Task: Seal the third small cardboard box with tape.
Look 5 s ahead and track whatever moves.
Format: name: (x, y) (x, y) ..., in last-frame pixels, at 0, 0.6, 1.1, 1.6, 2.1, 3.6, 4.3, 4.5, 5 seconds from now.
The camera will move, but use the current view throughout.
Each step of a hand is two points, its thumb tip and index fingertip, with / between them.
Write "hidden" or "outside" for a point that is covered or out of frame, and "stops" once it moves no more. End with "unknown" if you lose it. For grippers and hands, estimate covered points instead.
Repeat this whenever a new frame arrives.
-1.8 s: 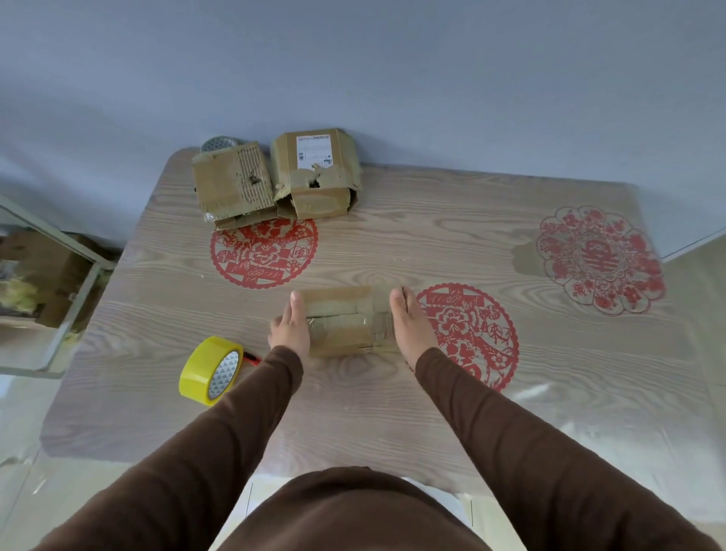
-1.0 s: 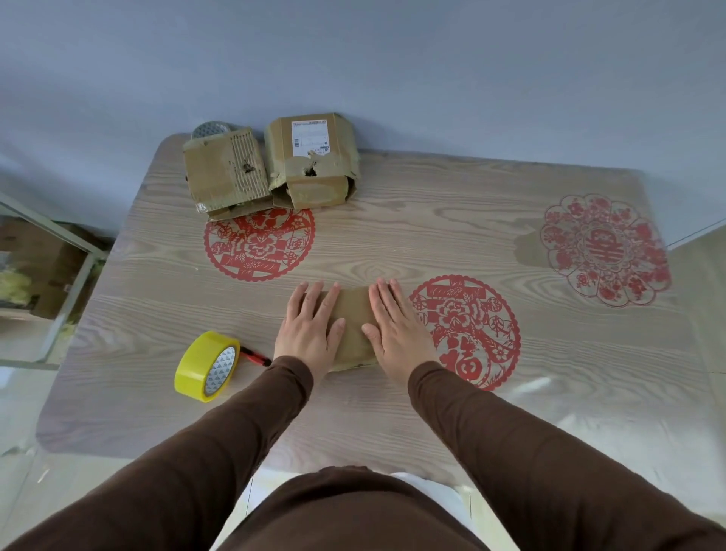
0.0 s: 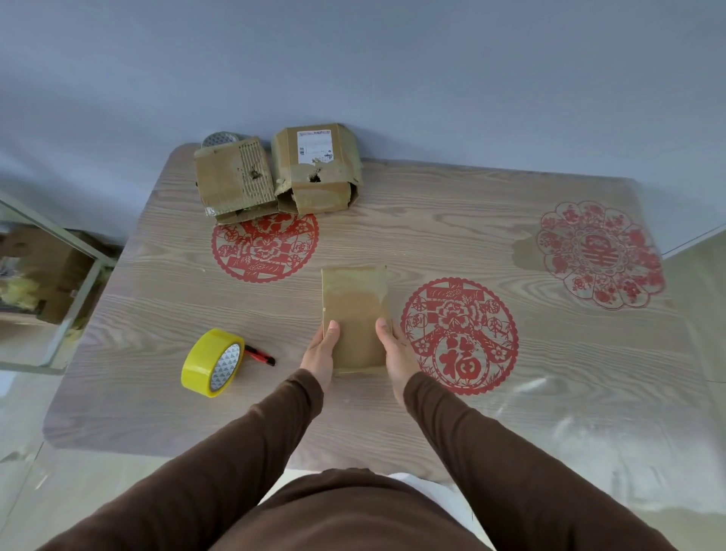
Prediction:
small plain cardboard box: (355, 319) (369, 302) (379, 302) stops
yellow tape roll: (213, 362) (213, 362) (219, 372) (292, 354) (352, 361) (395, 344) (423, 372) (437, 387) (441, 396)
red utility knife: (259, 356) (259, 356) (259, 356) (301, 313) (341, 310) (433, 359) (449, 361) (465, 368) (454, 372)
left hand: (338, 321)/(345, 320) (354, 327)/(353, 309) (233, 326)/(187, 350) (300, 347)/(291, 348) (360, 325)/(358, 315) (373, 302)/(370, 306) (368, 283)/(366, 281) (361, 251)/(357, 249) (345, 243)/(343, 242)
right hand: (376, 319)/(386, 316) (358, 333)/(375, 287) (322, 357)/(307, 338) (311, 323)/(304, 313) (363, 312)/(357, 313) (402, 346)/(391, 348) (421, 363)/(407, 319) (434, 360)/(417, 331) (433, 370)/(418, 346)

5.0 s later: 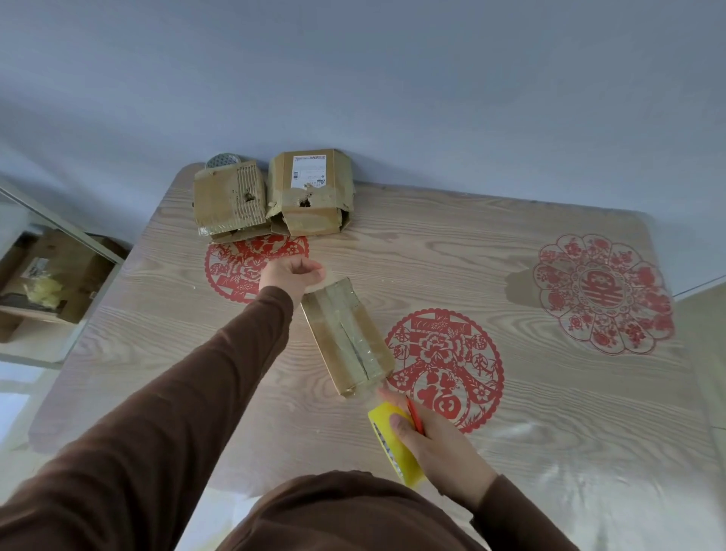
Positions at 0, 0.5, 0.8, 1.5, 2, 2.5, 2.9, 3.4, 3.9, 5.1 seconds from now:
small plain cardboard box: (347, 337) (347, 337) (351, 337) (330, 333) (287, 325) (277, 303) (288, 304) (302, 343) (305, 348) (314, 321)
yellow tape roll: (397, 442) (386, 424) (383, 412) (375, 371) (291, 291) (315, 322) (343, 365) (308, 325) (307, 329) (349, 402)
red utility knife: (415, 417) (402, 412) (401, 421) (406, 359) (318, 283) (344, 309) (357, 342) (341, 334) (339, 337) (362, 398)
left hand: (323, 272)/(321, 270) (326, 284)/(325, 291) (319, 280)/(310, 276) (321, 300)/(311, 280) (318, 349)/(262, 275) (300, 325)/(260, 264) (304, 324)/(292, 269) (277, 305)/(275, 308) (296, 338)/(283, 289) (316, 362)/(328, 313)
right hand: (391, 414)/(377, 387) (383, 409)/(369, 380) (383, 413)/(371, 381) (378, 342)/(366, 324) (282, 257)/(280, 253) (314, 301)/(311, 275) (341, 338)/(321, 329) (316, 342)/(305, 294) (308, 321)/(313, 330) (345, 401)/(334, 364)

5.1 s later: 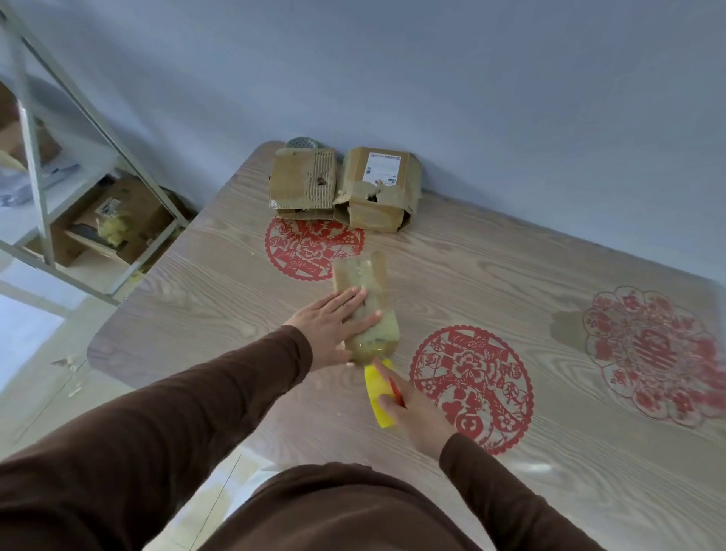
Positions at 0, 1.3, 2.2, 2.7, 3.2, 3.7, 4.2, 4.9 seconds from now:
yellow tape roll: (381, 393) (354, 395) (354, 400) (345, 401) (323, 411) (309, 397) (250, 364) (233, 342)
red utility knife: (396, 392) (379, 348) (396, 371) (383, 355) (341, 361) (314, 363) (261, 342) (270, 331)
left hand: (356, 348)/(378, 304) (361, 353)/(364, 358) (359, 362)/(357, 368) (355, 372)/(353, 378) (328, 372)/(336, 374) (305, 365)/(313, 358) (259, 328)/(257, 331) (294, 329)/(260, 298)
right hand: (378, 392)/(373, 354) (370, 350)/(368, 335) (397, 366)/(405, 371) (388, 358)/(377, 347) (332, 366)/(337, 353) (318, 358)/(318, 361) (298, 351)/(298, 331) (381, 364)/(411, 336)

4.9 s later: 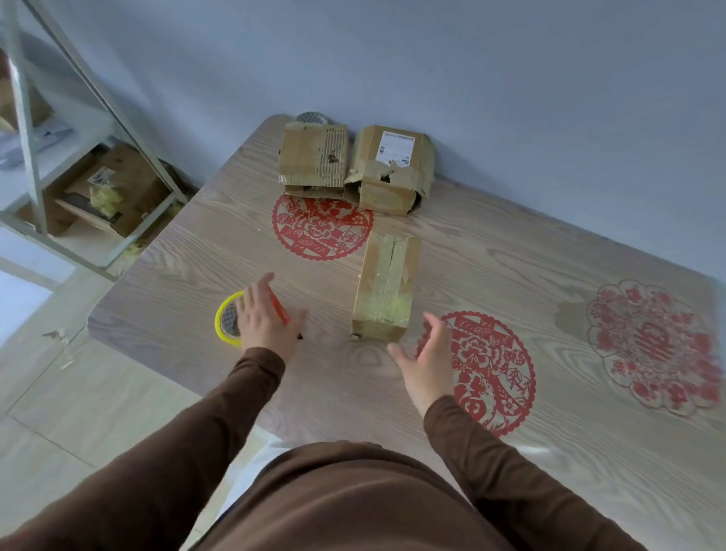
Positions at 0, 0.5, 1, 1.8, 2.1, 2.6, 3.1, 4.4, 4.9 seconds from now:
small plain cardboard box: (386, 287) (388, 283) (387, 282) (394, 312) (396, 308) (395, 312) (394, 328) (393, 326) (415, 331)
left hand: (304, 307)/(271, 274) (367, 328)/(372, 287) (367, 329)/(370, 287) (390, 334)/(389, 279) (393, 331)/(394, 293) (352, 264)/(351, 293) (374, 299)/(349, 285) (372, 305)/(364, 294) (393, 361)/(379, 335)
right hand: (391, 345)/(421, 318) (377, 329)/(393, 299) (379, 331)/(394, 301) (396, 339)/(418, 291) (405, 334)/(408, 296) (452, 301)/(448, 300) (436, 311)/(450, 300) (429, 311)/(446, 293) (427, 298)/(469, 284)

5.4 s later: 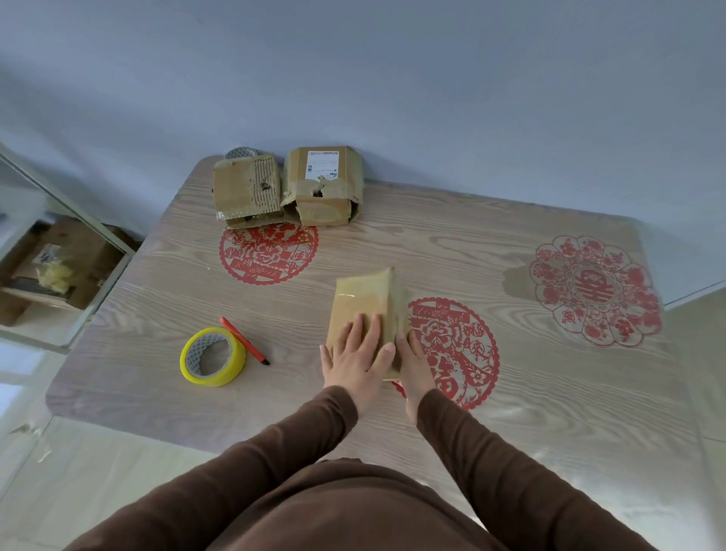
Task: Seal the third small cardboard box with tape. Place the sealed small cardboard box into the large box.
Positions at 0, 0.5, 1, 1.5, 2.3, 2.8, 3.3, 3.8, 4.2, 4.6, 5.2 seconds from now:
small plain cardboard box: (366, 323) (385, 331) (404, 353) (554, 428) outside outside (722, 417) (608, 404) (572, 392) (565, 389) (697, 396)
left hand: (393, 343)/(379, 313) (358, 338)/(340, 336) (381, 381)/(384, 370) (545, 471)/(514, 427) outside outside outside/(709, 436) (614, 418)/(594, 420) (571, 407)/(571, 414) (571, 406)/(568, 411) (714, 410)/(693, 400)
right hand: (391, 333)/(395, 326) (421, 340)/(422, 338) (420, 385)/(434, 362) (575, 481)/(582, 466) outside outside outside (632, 420)/(628, 416) (591, 406)/(589, 401) (586, 407)/(583, 402) outside

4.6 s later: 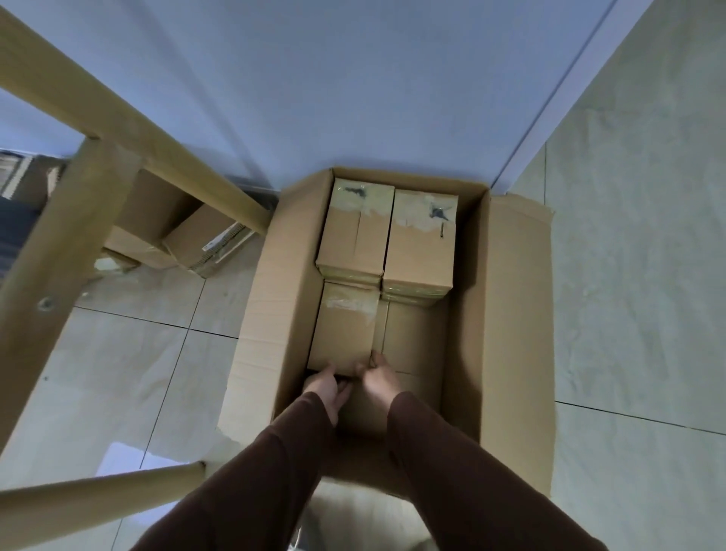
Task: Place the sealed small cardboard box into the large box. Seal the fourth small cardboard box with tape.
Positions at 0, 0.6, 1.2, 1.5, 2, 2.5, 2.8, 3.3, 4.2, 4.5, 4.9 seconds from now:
small plain cardboard box: (344, 329) (322, 378) hidden hidden hidden hidden hidden hidden hidden hidden hidden
left hand: (336, 364)/(341, 371) (349, 467)/(338, 390) unknown
right hand: (358, 366)/(371, 353) (460, 484)/(449, 390) unknown

